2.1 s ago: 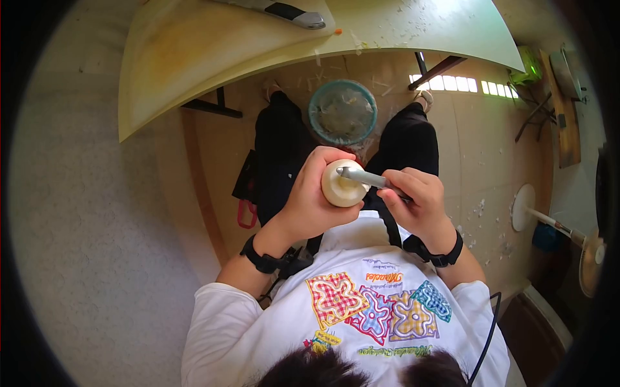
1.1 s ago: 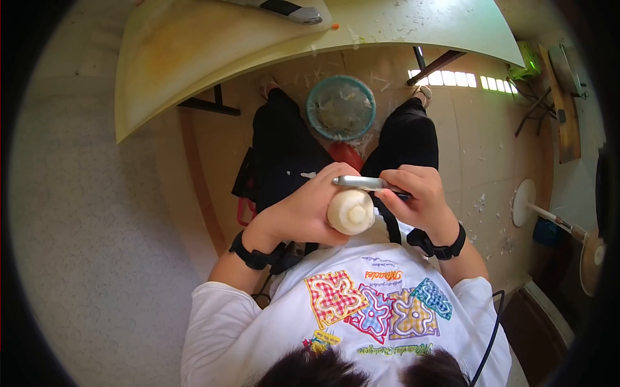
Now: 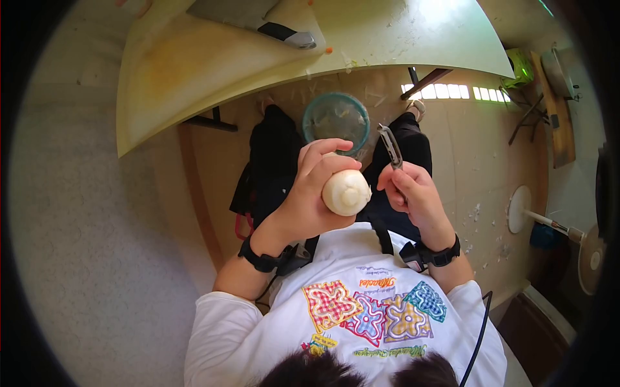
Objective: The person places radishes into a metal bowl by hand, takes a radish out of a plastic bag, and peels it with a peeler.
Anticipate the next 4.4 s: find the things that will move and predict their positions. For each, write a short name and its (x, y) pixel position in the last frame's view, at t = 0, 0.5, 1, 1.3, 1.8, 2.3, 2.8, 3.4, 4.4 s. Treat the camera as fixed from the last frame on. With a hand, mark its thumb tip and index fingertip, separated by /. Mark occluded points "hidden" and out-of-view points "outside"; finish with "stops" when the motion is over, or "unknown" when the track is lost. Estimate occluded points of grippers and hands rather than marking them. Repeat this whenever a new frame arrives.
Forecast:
white daikon radish: (346, 191) (374, 176) (362, 160) (349, 165) (326, 168) (326, 168) (330, 168) (332, 173) (336, 176)
metal vegetable peeler: (393, 154) (403, 132) (407, 122) (389, 131) (364, 210) (349, 200) (347, 195) (352, 195) (356, 197)
left hand: (352, 211)/(358, 167) (376, 232)/(399, 201) (343, 143)/(371, 143) (337, 146)/(365, 154) (311, 150)/(336, 157) (304, 148)/(333, 154) (306, 152)/(336, 156) (310, 159)/(337, 159) (312, 162)/(343, 165)
right hand: (390, 172)/(384, 185) (383, 144)/(387, 155) (377, 138)/(393, 147) (367, 152)/(377, 158) (369, 220)/(369, 207) (355, 211)/(357, 195) (355, 207)/(360, 194) (358, 206)/(362, 195) (363, 207)/(367, 196)

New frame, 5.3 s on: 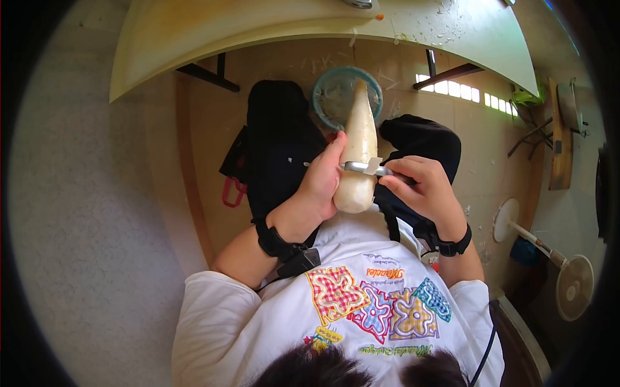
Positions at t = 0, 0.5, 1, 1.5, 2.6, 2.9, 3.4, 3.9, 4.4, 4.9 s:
white daikon radish: (358, 152) (361, 155) (361, 154) (362, 157) (367, 163) (368, 164) (365, 165) (369, 166) (368, 167) (371, 174)
metal vegetable peeler: (376, 170) (381, 170) (376, 166) (379, 164) (382, 151) (385, 155) (392, 154) (396, 146) (399, 138) (400, 137)
left hand: (336, 134)/(367, 141) (341, 135)/(372, 144) (338, 137)/(369, 145) (340, 139)/(371, 151) (348, 142)/(371, 150) (355, 147)/(373, 150) (351, 146)/(372, 152) (351, 144)/(374, 155) (354, 146)/(375, 155) (358, 153)/(376, 162)
right hand: (384, 183)/(387, 172) (387, 182)/(391, 171) (382, 178)/(387, 166) (387, 177)/(393, 165) (387, 166)/(394, 156) (391, 170)/(397, 159) (397, 167)/(402, 157) (399, 161)/(404, 152) (403, 151)/(407, 146) (402, 148)/(406, 144)

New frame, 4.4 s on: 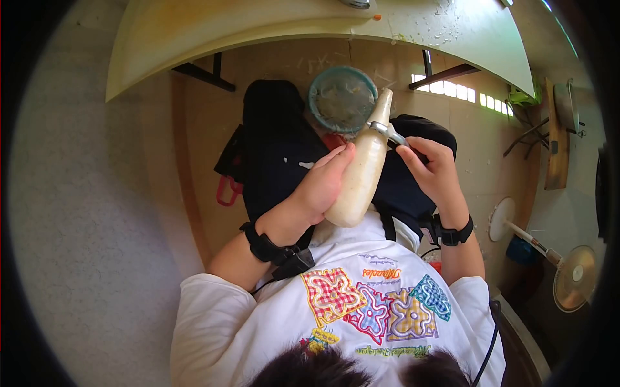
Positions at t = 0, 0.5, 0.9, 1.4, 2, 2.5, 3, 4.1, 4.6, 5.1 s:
white daikon radish: (364, 165) (368, 173) (366, 172) (369, 176) (369, 176) (371, 179) (371, 177) (343, 141) (348, 147) (348, 154)
metal vegetable peeler: (395, 136) (396, 135) (401, 127) (408, 121) (414, 112) (413, 108) (422, 95) (388, 175) (372, 184) (372, 185)
left hand: (350, 144)/(371, 154) (354, 152)/(372, 160) (353, 152)/(371, 162) (355, 155)/(374, 167) (351, 152)/(373, 166) (358, 155)/(375, 160) (353, 155)/(374, 163) (331, 111)/(353, 127) (329, 120)/(359, 131) (328, 127)/(358, 138)
right hand: (399, 149)/(403, 144) (399, 147)/(402, 142) (405, 139)/(408, 138) (410, 132)/(415, 133) (414, 116)/(420, 121) (403, 129)/(403, 119) (407, 114)/(406, 113) (390, 189)/(394, 168) (378, 196)/(378, 174) (382, 194)/(380, 176)

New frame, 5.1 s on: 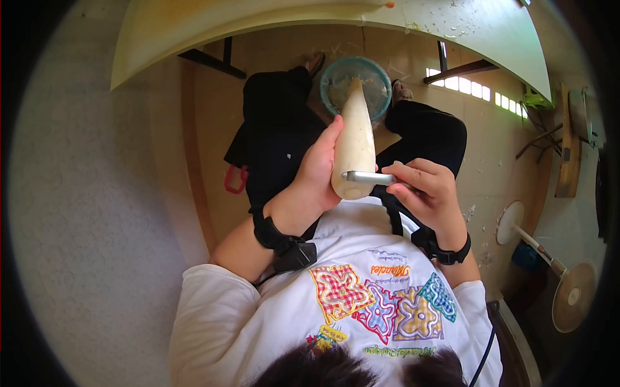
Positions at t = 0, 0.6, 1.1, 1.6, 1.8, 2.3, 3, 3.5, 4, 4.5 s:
white daikon radish: (355, 145) (357, 146) (356, 145) (357, 145) (362, 149) (361, 148) (370, 158) (369, 162) stops
metal vegetable peeler: (378, 179) (378, 167) (376, 166) (381, 160) (379, 154) (380, 151) (389, 143) (390, 143) (399, 135) (405, 130)
left hand: (334, 116)/(366, 129) (335, 119)/(369, 130) (335, 120)/(372, 132) (334, 119)/(372, 132) (340, 122)/(377, 135) (340, 122)/(378, 140) (346, 130)/(379, 144) (348, 132)/(376, 142) (342, 134)/(379, 149) (351, 138)/(379, 150)
right hand: (388, 189)/(387, 170) (386, 179)/(387, 163) (386, 177)/(389, 164) (389, 173)/(391, 160) (389, 167)/(391, 155) (389, 166)/(393, 153) (396, 160)/(401, 147) (399, 159)/(404, 149) (408, 151)/(412, 143) (411, 144)/(415, 136)

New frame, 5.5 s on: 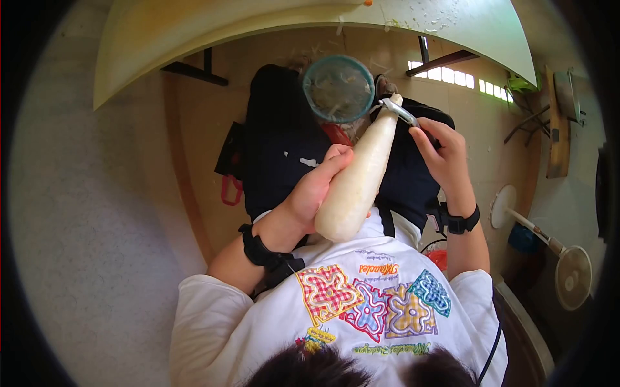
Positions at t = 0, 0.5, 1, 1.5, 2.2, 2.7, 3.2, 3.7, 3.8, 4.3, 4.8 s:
white daikon radish: (362, 174) (359, 176) (353, 171) (338, 153) (347, 142) (335, 142) (373, 141) (392, 146) (389, 143) (350, 136) (343, 137)
metal vegetable peeler: (406, 116) (407, 103) (409, 102) (429, 119) (393, 139) (394, 130) (390, 164) (397, 167) (398, 167) (434, 164) (376, 191)
left hand: (343, 148)/(360, 156) (338, 150)/(366, 157) (327, 149)/(363, 157) (321, 134)/(345, 143) (333, 171)/(368, 125) (328, 157)/(354, 130) (360, 179)/(385, 141) (385, 186)/(400, 141) (389, 182)/(402, 137) (332, 113)/(371, 125) (327, 110)/(356, 125)
right hand: (412, 131)/(417, 124) (414, 118)/(418, 113) (416, 114)/(419, 115) (420, 138)/(419, 141) (397, 151)/(401, 134) (402, 146)/(406, 128) (393, 169)/(387, 155) (394, 175)/(388, 163) (401, 171)/(396, 157) (419, 182)/(421, 167) (380, 203)/(381, 180)

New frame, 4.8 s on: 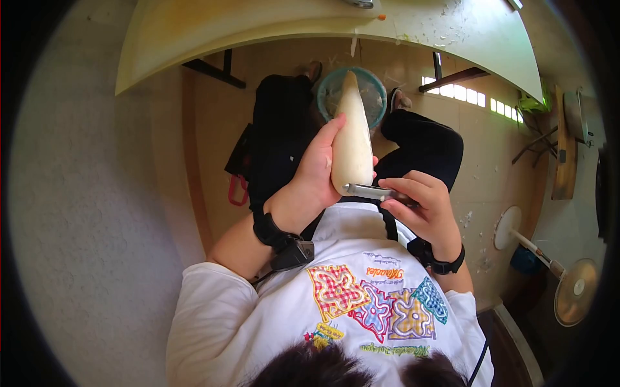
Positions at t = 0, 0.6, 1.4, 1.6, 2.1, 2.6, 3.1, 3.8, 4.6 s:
white daikon radish: (352, 141) (351, 146) (354, 147) (358, 152) (366, 156) (369, 165) (371, 176) (367, 185) (343, 158)
metal vegetable peeler: (379, 193) (365, 186) (371, 179) (377, 175) (384, 168) (395, 153) (408, 141) (424, 129) (424, 117)
left hand: (338, 114)/(364, 131) (329, 122)/(360, 133) (331, 127)/(364, 135) (336, 128)/(371, 140) (345, 133)/(383, 152) (348, 141)/(384, 161) (350, 149)/(385, 168) (346, 157)/(380, 179) (320, 134)/(363, 148)
right hand: (382, 206)/(385, 184) (372, 198)/(379, 181) (373, 193)/(380, 181) (377, 192)/(384, 181) (387, 182)/(393, 171) (397, 169)/(404, 161) (408, 159)/(415, 155) (423, 145)/(430, 147) (426, 137)/(419, 138)

